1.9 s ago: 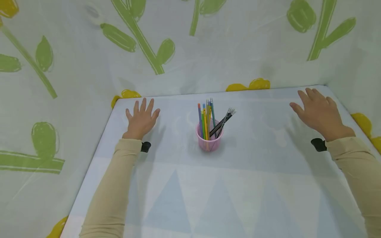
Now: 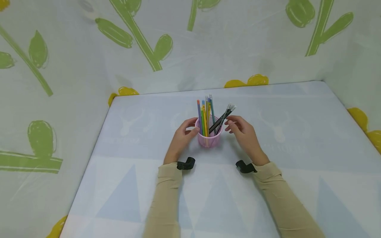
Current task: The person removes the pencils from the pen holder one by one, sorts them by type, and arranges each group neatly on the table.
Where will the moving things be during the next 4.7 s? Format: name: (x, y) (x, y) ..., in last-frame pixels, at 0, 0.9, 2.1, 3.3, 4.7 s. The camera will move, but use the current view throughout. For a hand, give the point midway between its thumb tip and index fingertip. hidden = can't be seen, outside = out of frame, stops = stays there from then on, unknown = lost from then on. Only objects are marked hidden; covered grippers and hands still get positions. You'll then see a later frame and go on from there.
black striped pencil: (221, 120) (222, 122) (230, 119) (240, 116) (248, 114)
left hand: (197, 124) (207, 130) stops
right hand: (226, 121) (218, 121) (231, 114) (242, 109) (253, 106)

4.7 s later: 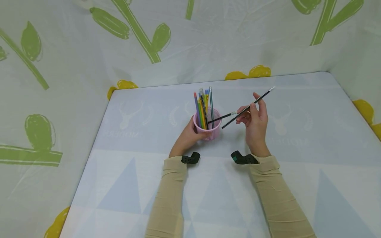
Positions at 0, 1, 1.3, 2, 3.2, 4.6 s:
black striped pencil: (248, 108) (246, 110) (245, 110) (244, 115) (247, 117) (246, 119)
right hand: (253, 99) (246, 103) (245, 105) (245, 108) (247, 116) (245, 115)

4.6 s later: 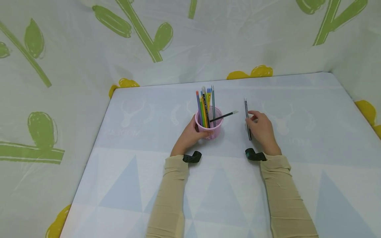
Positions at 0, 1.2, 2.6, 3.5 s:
left hand: (207, 122) (207, 121) (206, 121) (198, 111)
right hand: (247, 115) (233, 112) (215, 121) (212, 122)

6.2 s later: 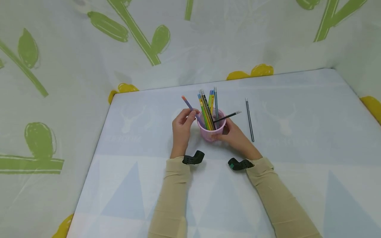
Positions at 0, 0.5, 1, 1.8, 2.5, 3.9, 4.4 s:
purple pencil with pink eraser: (194, 112) (180, 109) (175, 111) (170, 117) (169, 119) stops
left hand: (195, 111) (178, 105) (172, 103) (168, 114) (167, 118) (167, 122) (167, 123)

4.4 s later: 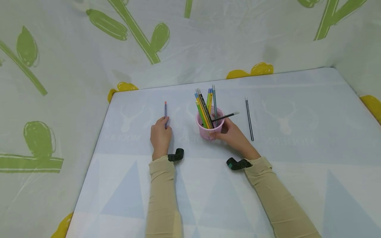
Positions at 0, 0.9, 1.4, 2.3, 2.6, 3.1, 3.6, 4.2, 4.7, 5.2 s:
left hand: (167, 122) (169, 121) (166, 119) (173, 115) (178, 114) (188, 111) (196, 113) (200, 113) (208, 121) (209, 123)

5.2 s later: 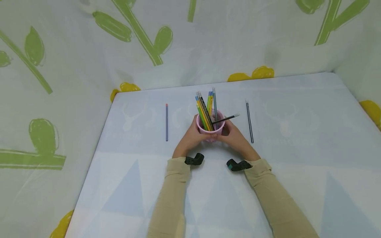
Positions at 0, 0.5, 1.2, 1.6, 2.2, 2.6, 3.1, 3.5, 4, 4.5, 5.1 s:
black striped pencil: (223, 120) (223, 120) (221, 121) (223, 122) (227, 118) (232, 115) (245, 111) (254, 112) (261, 110) (264, 111) (260, 118)
right hand: (213, 125) (215, 123) (220, 121) (219, 123) (226, 118) (233, 113) (249, 108) (257, 107) (264, 104) (267, 104) (260, 109)

